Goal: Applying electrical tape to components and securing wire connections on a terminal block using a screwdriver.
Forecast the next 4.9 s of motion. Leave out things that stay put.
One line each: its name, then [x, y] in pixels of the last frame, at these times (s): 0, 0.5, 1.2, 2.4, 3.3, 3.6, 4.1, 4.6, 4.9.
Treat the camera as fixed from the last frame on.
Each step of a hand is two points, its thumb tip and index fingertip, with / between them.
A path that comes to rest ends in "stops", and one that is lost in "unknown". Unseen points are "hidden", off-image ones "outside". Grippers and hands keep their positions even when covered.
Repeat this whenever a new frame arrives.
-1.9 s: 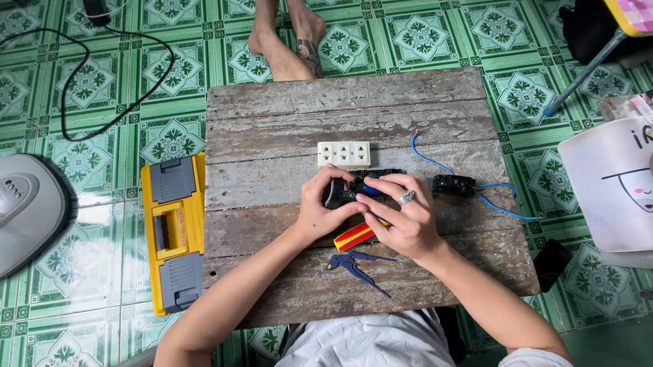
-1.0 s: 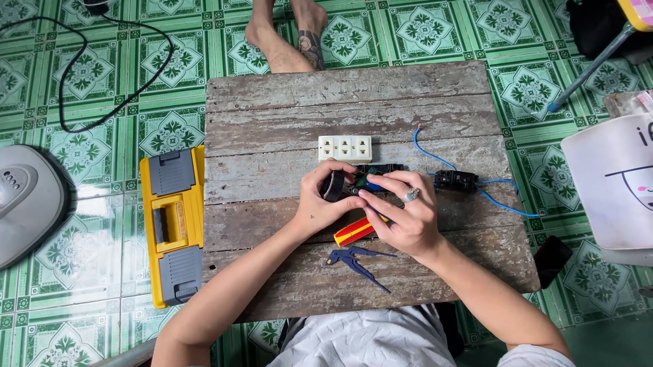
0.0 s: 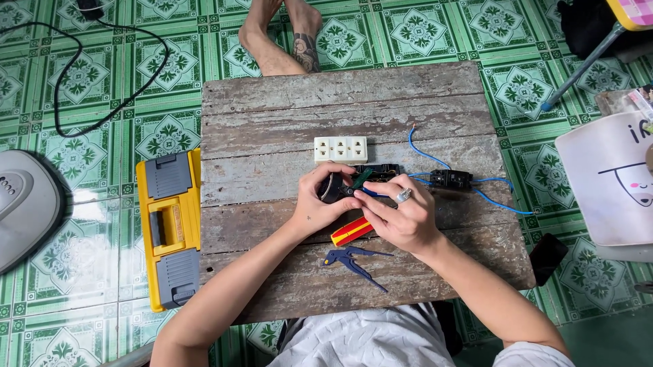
black electrical tape roll: [331, 188] [331, 189] [332, 189] [329, 187] [342, 208] stops
blue-handled cutting pliers: [369, 192] [369, 191] [370, 190] [381, 192] [389, 190] stops
left hand: [366, 205]/[354, 172] [367, 203]/[354, 177] [368, 204]/[354, 181] [364, 205]/[345, 173] [342, 219]/[356, 195] [345, 213]/[359, 194] [355, 213]/[366, 195] [342, 205]/[357, 191] [347, 205]/[360, 194]
right hand: [364, 198]/[358, 195] [365, 199]/[357, 193] [365, 199]/[360, 196] [367, 191]/[366, 178] [362, 212]/[356, 212] stops

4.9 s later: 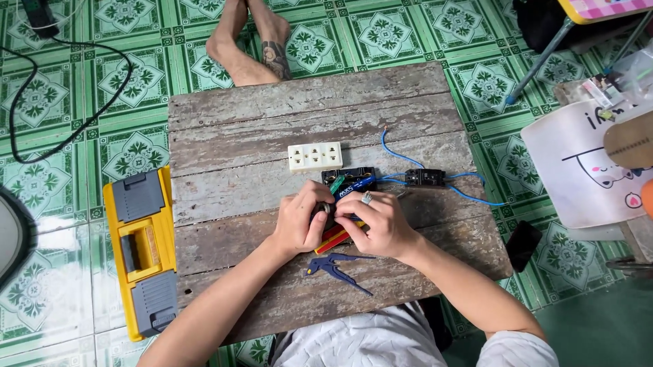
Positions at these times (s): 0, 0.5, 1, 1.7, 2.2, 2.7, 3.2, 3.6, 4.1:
black electrical tape roll: [322, 212] [323, 212] [326, 212] [324, 215] [330, 219] [332, 222] [330, 233] [325, 230] [306, 196]
blue-handled cutting pliers: [352, 190] [352, 190] [352, 190] [352, 190] [352, 190] [352, 190] [352, 190] [352, 190] [398, 212]
left hand: [324, 212]/[336, 199] [317, 215]/[337, 199] [319, 209]/[337, 198] [310, 213]/[336, 199] [319, 223]/[340, 203] [353, 243]/[342, 206] [343, 252]/[340, 217] [333, 246]/[334, 214] [298, 205]/[311, 189]
right hand: [338, 214]/[337, 217] [340, 214]/[338, 215] [342, 208]/[342, 212] [351, 201]/[339, 208] [340, 211]/[342, 213] [348, 205]/[346, 210] [350, 215]/[348, 213] [351, 213]/[347, 212] [345, 209]/[351, 207]

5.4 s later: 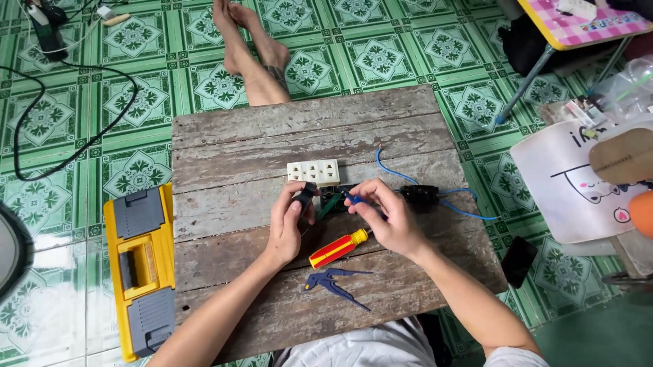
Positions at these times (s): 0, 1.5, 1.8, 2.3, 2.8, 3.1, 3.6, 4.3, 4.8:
left hand: [294, 198]/[315, 188] [301, 207]/[313, 186] [301, 206]/[309, 183] [302, 206]/[310, 182] stops

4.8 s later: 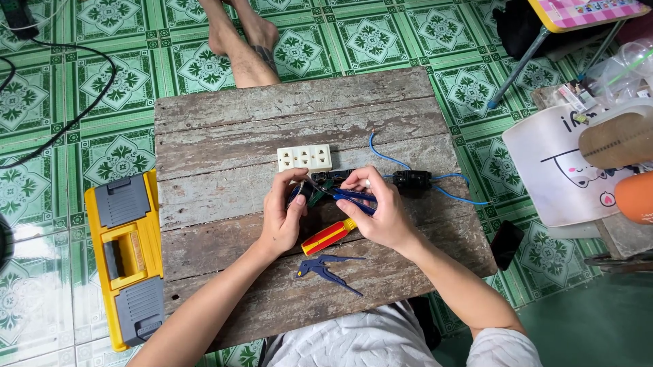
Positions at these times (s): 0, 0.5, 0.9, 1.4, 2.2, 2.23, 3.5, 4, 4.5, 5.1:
left hand: [298, 194]/[305, 172] [304, 198]/[313, 191] [297, 192]/[308, 190] [298, 195]/[309, 190] [303, 196]/[314, 188] [303, 196]/[315, 188] [302, 195]/[315, 185] [301, 197]/[314, 186] [297, 198]/[305, 179] [297, 198]/[312, 186]
right hand: [338, 201]/[347, 186] [338, 204]/[346, 187] [338, 198]/[339, 188] [334, 206]/[336, 194] [334, 206]/[336, 186] [333, 206]/[336, 185] [332, 204]/[338, 177] stops

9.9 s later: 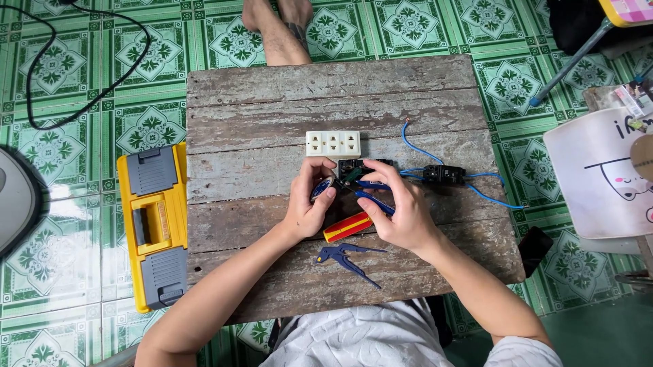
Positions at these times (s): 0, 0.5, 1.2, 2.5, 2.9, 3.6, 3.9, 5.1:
black electrical tape roll: [323, 187] [324, 188] [324, 187] hidden hidden hidden [300, 173] [300, 173]
blue-handled cutting pliers: [371, 193] [372, 194] [373, 196] [372, 188] [368, 191] [363, 197] [361, 202] [376, 207]
left hand: [333, 188]/[333, 166] [334, 189]/[334, 166] [337, 190]/[335, 166] [336, 182]/[336, 158] [341, 182]/[341, 176] [333, 175]/[335, 176] [342, 180]/[342, 181] [351, 185]/[351, 185]
right hand: [361, 197]/[363, 161] [359, 198]/[362, 164] [361, 197]/[359, 170] [363, 194]/[373, 157] [360, 198]/[367, 159] [353, 204]/[351, 176] [344, 208]/[355, 197] [353, 197]/[360, 191]

